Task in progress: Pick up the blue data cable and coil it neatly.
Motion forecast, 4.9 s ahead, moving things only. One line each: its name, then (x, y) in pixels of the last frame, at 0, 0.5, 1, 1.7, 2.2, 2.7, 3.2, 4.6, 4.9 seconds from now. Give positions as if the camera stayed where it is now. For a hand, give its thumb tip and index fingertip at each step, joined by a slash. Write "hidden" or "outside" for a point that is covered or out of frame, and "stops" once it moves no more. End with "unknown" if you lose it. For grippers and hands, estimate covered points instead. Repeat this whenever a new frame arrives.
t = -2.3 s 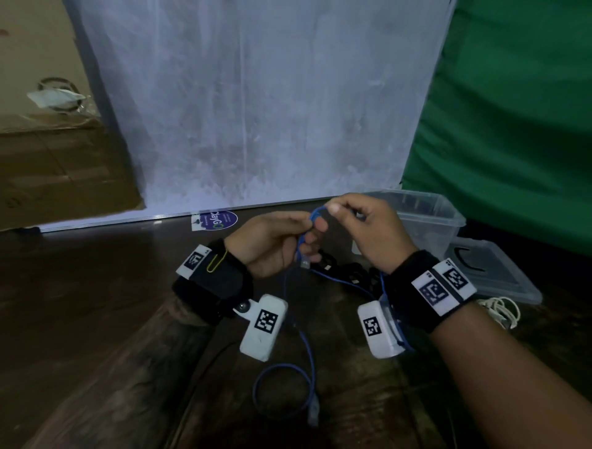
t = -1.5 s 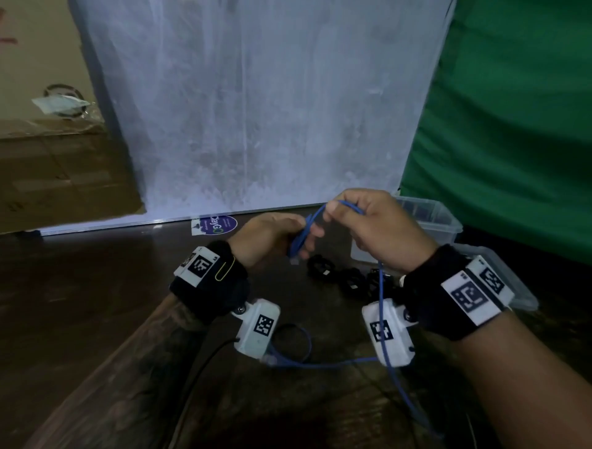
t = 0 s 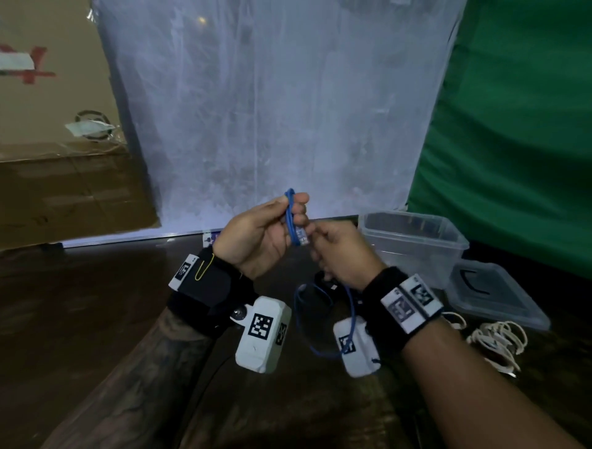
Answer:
blue data cable: (292, 222) (279, 237) (295, 234) (296, 259) (298, 262) (267, 232) (290, 242) (305, 252) (310, 254)
left hand: (288, 199)/(308, 199) (283, 225)/(292, 233) (293, 218)/(314, 221) (301, 247)/(308, 260) (302, 245)/(313, 261) (259, 207)/(266, 210) (293, 234)/(293, 251) (300, 229)/(310, 253) (299, 229)/(303, 251)
right hand: (310, 231)/(301, 246) (294, 238)/(290, 252) (314, 233)/(305, 239) (306, 246)/(305, 257) (319, 243)/(322, 242) (284, 278)/(276, 273) (305, 258)/(306, 246) (314, 255)/(309, 257) (318, 252)/(326, 263)

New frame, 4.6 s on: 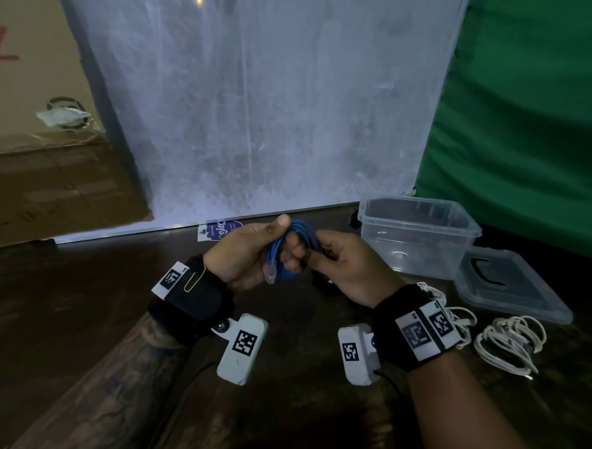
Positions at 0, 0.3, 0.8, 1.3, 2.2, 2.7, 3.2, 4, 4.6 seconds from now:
blue data cable: (292, 246) (299, 248) (280, 277) (287, 288) (300, 290) (299, 292) (299, 292) (309, 285) (297, 282)
left hand: (286, 220)/(296, 247) (286, 221)/(291, 245) (265, 250)/(267, 273) (274, 264)/(275, 284) (281, 265)/(288, 288) (306, 277)/(296, 289) (303, 270)/(293, 295) (300, 265)/(297, 277) (285, 261)/(295, 270)
right hand: (301, 249)/(297, 252) (307, 246)/(316, 257) (317, 268)/(310, 263) (316, 255)/(306, 252) (293, 256)/(298, 270) (301, 257)/(300, 258) (305, 254)/(295, 262) (347, 228)/(354, 223) (295, 268)/(295, 251)

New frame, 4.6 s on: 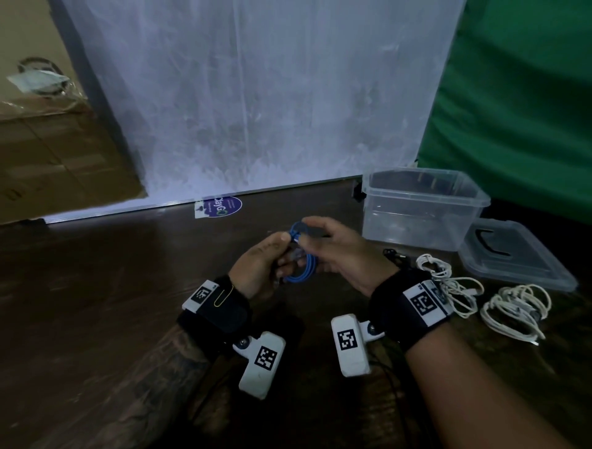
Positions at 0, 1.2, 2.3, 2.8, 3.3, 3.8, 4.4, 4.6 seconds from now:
blue data cable: (302, 256) (307, 259) (305, 258) (306, 260) (304, 255) (305, 250) (317, 263) (319, 256)
left hand: (289, 234)/(300, 243) (316, 246)/(315, 242) (311, 251)/(314, 249) (311, 248)/(314, 244) (308, 241)/(309, 244) (307, 233)/(310, 236) (317, 234)/(314, 260) (311, 241)/(307, 248)
right hand: (301, 241)/(300, 224) (310, 233)/(310, 232) (311, 240)/(303, 230) (312, 236)/(306, 226) (316, 231)/(309, 220) (319, 216)/(310, 212) (333, 210)/(327, 217) (341, 203)/(333, 215)

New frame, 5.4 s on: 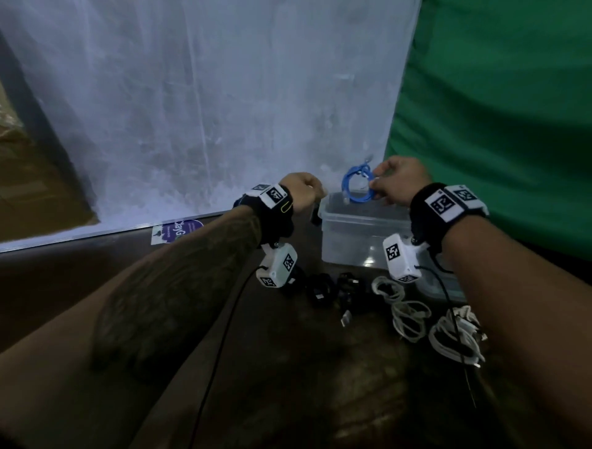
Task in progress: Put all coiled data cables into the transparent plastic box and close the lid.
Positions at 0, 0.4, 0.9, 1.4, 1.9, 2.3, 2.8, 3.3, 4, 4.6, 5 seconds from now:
blue data cable: (358, 183) (351, 227) (308, 258) stops
coiled black cable: (294, 280) (294, 280) (294, 280) (290, 276) (341, 190) (341, 262) stops
coiled black cable: (320, 289) (320, 289) (320, 289) (320, 289) (320, 289) (320, 289) (320, 291) (306, 292) (326, 212) (362, 257) (362, 257)
transparent plastic box: (368, 231) (362, 228) (368, 232) (361, 223) (344, 229) (339, 229) (343, 231) (338, 231) (336, 235) (338, 236) (340, 236)
left hand: (326, 189)/(324, 189) (331, 214)/(330, 211) (329, 210)/(327, 207) (315, 211)/(311, 201) (298, 213)/(293, 202) (296, 217)/(294, 206) (301, 219)/(292, 209) (285, 208)/(280, 207) (284, 210)/(289, 209) stops
right hand: (372, 186)/(376, 177) (349, 220)/(358, 213) (336, 209)/(342, 214) (297, 289)/(294, 276) (345, 204)/(351, 199) (329, 225)/(337, 236) (315, 297)/(323, 285) (303, 280)/(307, 272) (330, 210)/(332, 199) (347, 214)/(347, 213) (337, 292)/(351, 282)

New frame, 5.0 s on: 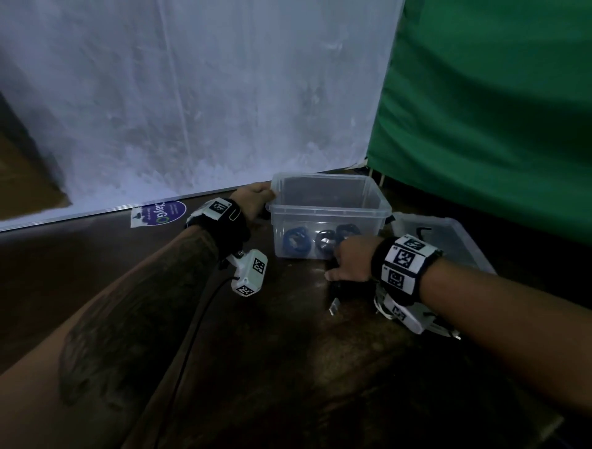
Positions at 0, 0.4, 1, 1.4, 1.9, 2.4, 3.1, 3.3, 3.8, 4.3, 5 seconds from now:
small coiled black cable: (334, 266) (302, 233) (325, 231) (325, 231) hidden hidden hidden hidden hidden hidden hidden
black USB cable coil: (345, 291) (345, 291) (345, 291) (341, 290) (314, 207) (305, 212) hidden hidden hidden hidden hidden
small coiled white cable: (372, 268) (372, 268) (372, 268) (372, 268) (372, 268) (372, 268) (373, 276) (363, 271) (322, 185) (317, 242) (317, 242)
loosely coiled white cable: (392, 299) (392, 299) (392, 299) (392, 299) (392, 299) (392, 299) (392, 299) (392, 299) (392, 299) (392, 299) (372, 291)
left hand: (276, 190)/(281, 190) (275, 191)/(280, 188) (276, 189)/(282, 190) (277, 186)/(282, 186) (276, 187)/(281, 188) (276, 188)/(280, 191) (284, 208)/(269, 191) (278, 205)/(265, 192) (275, 194)/(275, 199) (281, 191)/(284, 199) (282, 191)/(283, 198)
right hand: (325, 272)/(340, 262) (304, 243)/(318, 240) (325, 199)/(330, 199) (357, 291)/(334, 281) (318, 217)/(317, 203) (305, 203)/(321, 205) (354, 276)/(365, 264) (358, 287)/(370, 270) (312, 189)/(323, 183) (309, 204)/(321, 200) (369, 311)/(360, 285)

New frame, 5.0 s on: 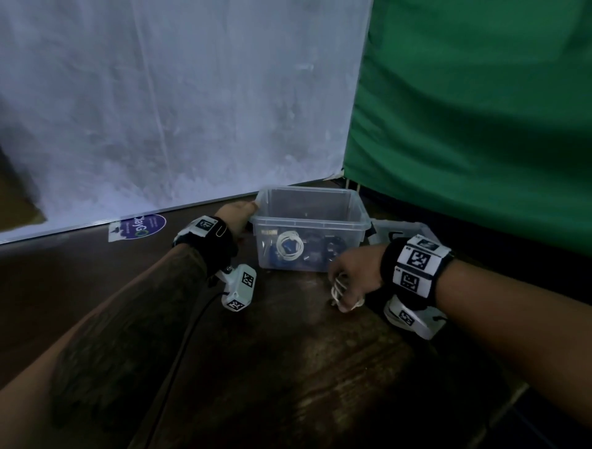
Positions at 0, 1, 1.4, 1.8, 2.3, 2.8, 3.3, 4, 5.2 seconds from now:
loosely coiled white cable: (345, 292) (326, 249) stops
large coiled white cable: (405, 311) (405, 311) (402, 315) (352, 244) (343, 241) stops
small white cable bundle: (418, 292) (418, 292) (418, 292) (418, 292) (418, 292) (422, 297) (405, 216) (321, 227) (321, 227)
left hand: (258, 200)/(260, 208) (257, 203)/(254, 209) (261, 212)/(257, 215) (264, 205)/(266, 217) stops
right hand: (342, 310)/(334, 286) (353, 264)/(366, 257) (393, 330)/(387, 305) (345, 256)/(334, 235) (333, 208)/(338, 193) (396, 295)/(419, 288) (405, 233)/(415, 222) (359, 189)/(366, 190) (426, 269)/(430, 273)

